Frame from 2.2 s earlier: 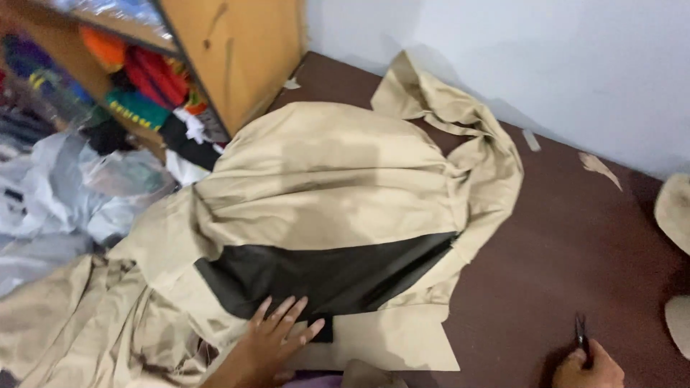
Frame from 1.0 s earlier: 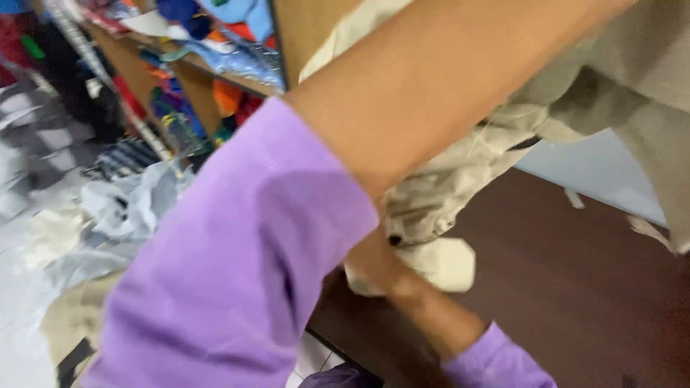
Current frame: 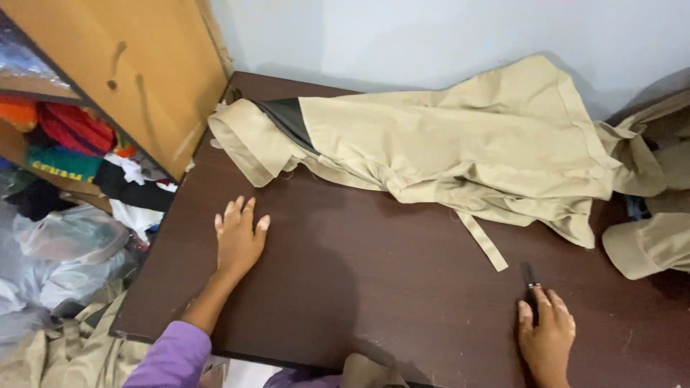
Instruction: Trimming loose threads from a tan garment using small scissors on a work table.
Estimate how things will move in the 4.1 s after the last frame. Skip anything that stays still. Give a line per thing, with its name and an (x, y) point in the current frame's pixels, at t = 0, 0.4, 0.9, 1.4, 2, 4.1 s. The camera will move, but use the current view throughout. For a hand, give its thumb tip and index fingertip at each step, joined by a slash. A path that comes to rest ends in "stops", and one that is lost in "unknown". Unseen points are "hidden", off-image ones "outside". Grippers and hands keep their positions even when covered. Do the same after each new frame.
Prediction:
tan shirt with dark mesh panel: (431, 151) (431, 151) (427, 144) (401, 150) (407, 159) (339, 149)
small black thread snips: (530, 289) (512, 279) (518, 277) (525, 275) hidden hidden
left hand: (265, 220)/(252, 202) (280, 196)/(269, 187) (250, 164)/(254, 169) (199, 168)/(185, 163) (287, 190)/(290, 205) (323, 135)/(321, 116)
right hand: (523, 305)/(538, 289) (505, 275)/(510, 270) (498, 193)/(502, 183) (599, 97)/(575, 61) (477, 242)/(481, 219) (505, 289)/(518, 245)

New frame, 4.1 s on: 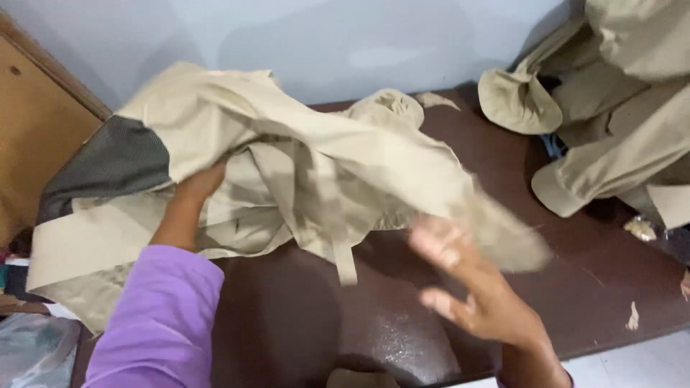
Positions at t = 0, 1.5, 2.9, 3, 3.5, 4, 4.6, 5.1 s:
tan shirt with dark mesh panel: (259, 172) (227, 169) (223, 182) (219, 188) (230, 168) (227, 159) stops
small black thread snips: hidden hidden (345, 271) (343, 273) (329, 223) (315, 230) (319, 214) (317, 217)
left hand: (233, 166)/(227, 145) (289, 196)/(285, 186) (297, 254)/(294, 245) (298, 256)/(292, 246) (312, 212)/(302, 215) (311, 208)/(314, 203) (310, 209)/(312, 208) (309, 209)/(307, 198)
right hand: (432, 283)/(432, 235) (381, 313)/(374, 301) (340, 253)/(339, 251) (329, 258)/(332, 253) (326, 223)/(326, 221) (320, 230)/(320, 233) (334, 221)/(339, 211) (333, 220)/(332, 212)

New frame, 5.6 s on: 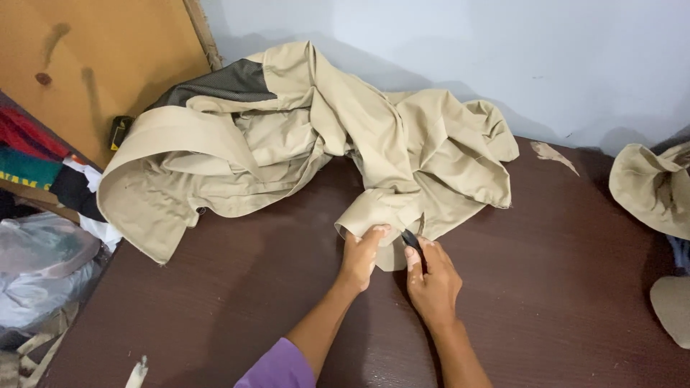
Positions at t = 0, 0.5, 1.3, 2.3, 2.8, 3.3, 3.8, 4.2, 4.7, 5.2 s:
small black thread snips: (411, 241) (409, 241) (458, 252) (421, 241) (414, 239) (413, 239) (414, 263) (445, 250) (419, 252) (422, 249)
left hand: (386, 229)/(389, 223) (390, 229)/(391, 229) (373, 225)/(377, 219) (388, 226)/(391, 225) (388, 222)/(383, 223) (393, 227)/(385, 227) (403, 232)/(391, 229) (418, 243)/(406, 232) (393, 223)/(387, 219) (397, 228)/(390, 227)
right hand: (412, 250)/(413, 240) (411, 250)/(413, 239) (439, 241)/(428, 253) (416, 246)/(413, 245) (410, 247)/(421, 245) (411, 245)/(419, 243) (401, 251)/(403, 261) (427, 238)/(425, 241) (411, 254)/(405, 252) (414, 247)/(421, 253)

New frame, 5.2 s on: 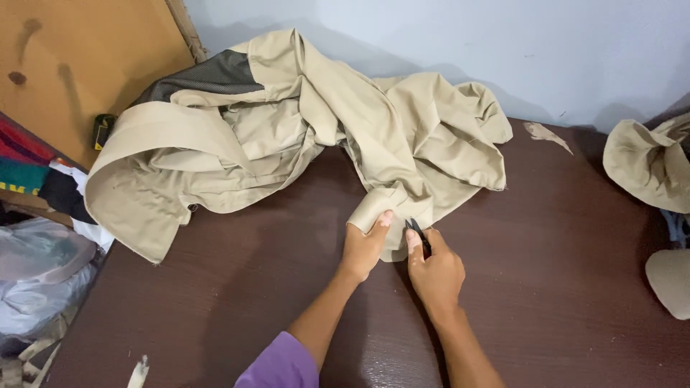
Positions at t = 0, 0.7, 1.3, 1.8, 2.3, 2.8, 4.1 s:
small black thread snips: (418, 235) (416, 233) (415, 230) (414, 230) (414, 232) (420, 250) (420, 234)
right hand: (411, 234)/(418, 239) (409, 234)/(418, 234) (410, 233)/(420, 232) (408, 234)/(417, 232) (409, 235)/(417, 234) (402, 246)/(404, 245) (411, 237)/(425, 237)

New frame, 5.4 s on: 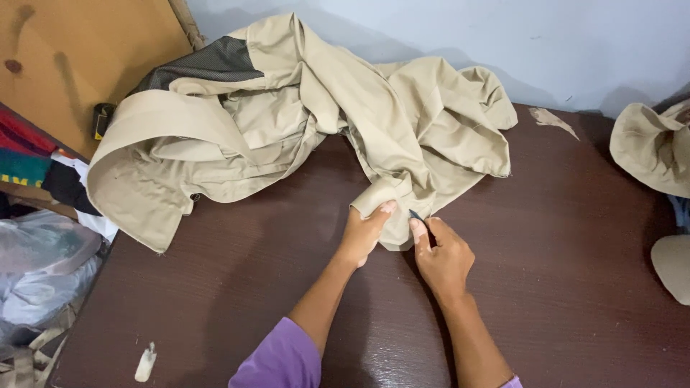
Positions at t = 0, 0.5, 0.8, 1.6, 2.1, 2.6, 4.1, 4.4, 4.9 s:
small black thread snips: (418, 221) (431, 225) (390, 276) (398, 275) (434, 226) (436, 216) (394, 255) (450, 228) (441, 216)
left hand: (398, 203)/(389, 193) (396, 209)/(386, 203) (394, 203)/(390, 200) (385, 197)/(378, 195) (408, 210)/(397, 201) (398, 205)/(388, 198) (387, 198)/(388, 184) (390, 194)/(385, 189) (377, 226)/(390, 229)
right hand: (415, 224)/(424, 226) (423, 228)/(427, 225) (378, 258)/(388, 268) (375, 262)/(386, 270) (423, 224)/(424, 225) (432, 220)/(435, 201) (381, 262)/(378, 265) (423, 221)/(418, 244) (425, 224)/(429, 219)

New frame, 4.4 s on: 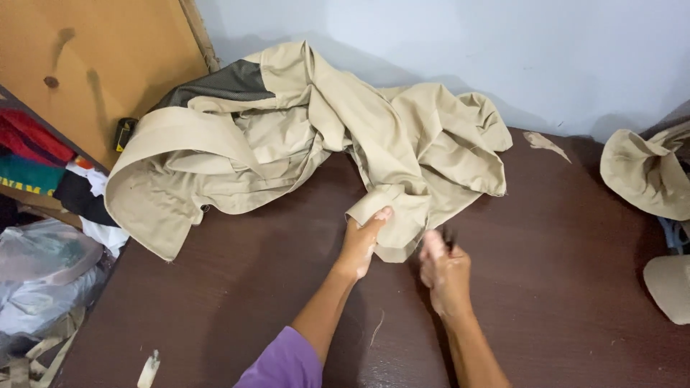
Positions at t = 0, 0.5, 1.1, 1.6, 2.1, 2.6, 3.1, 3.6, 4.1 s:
small black thread snips: (448, 241) (439, 231) (437, 235) (461, 240) (483, 237) (446, 241) (440, 255) (402, 267) (424, 233)
left hand: (391, 208)/(386, 204) (378, 239)/(391, 242) (373, 211)/(334, 174) (337, 185)/(358, 195) (388, 225)/(389, 210) (371, 204)/(376, 196) (403, 228)/(399, 212) (395, 216)/(390, 203) (384, 210)/(387, 203)
right hand: (422, 234)/(417, 257) (425, 238)/(428, 233) (430, 241)/(429, 239) (456, 234)/(455, 230) (466, 230)/(464, 228) (435, 232)/(437, 227) (424, 235)/(432, 227) (392, 254)/(388, 255) (422, 239)/(431, 230)

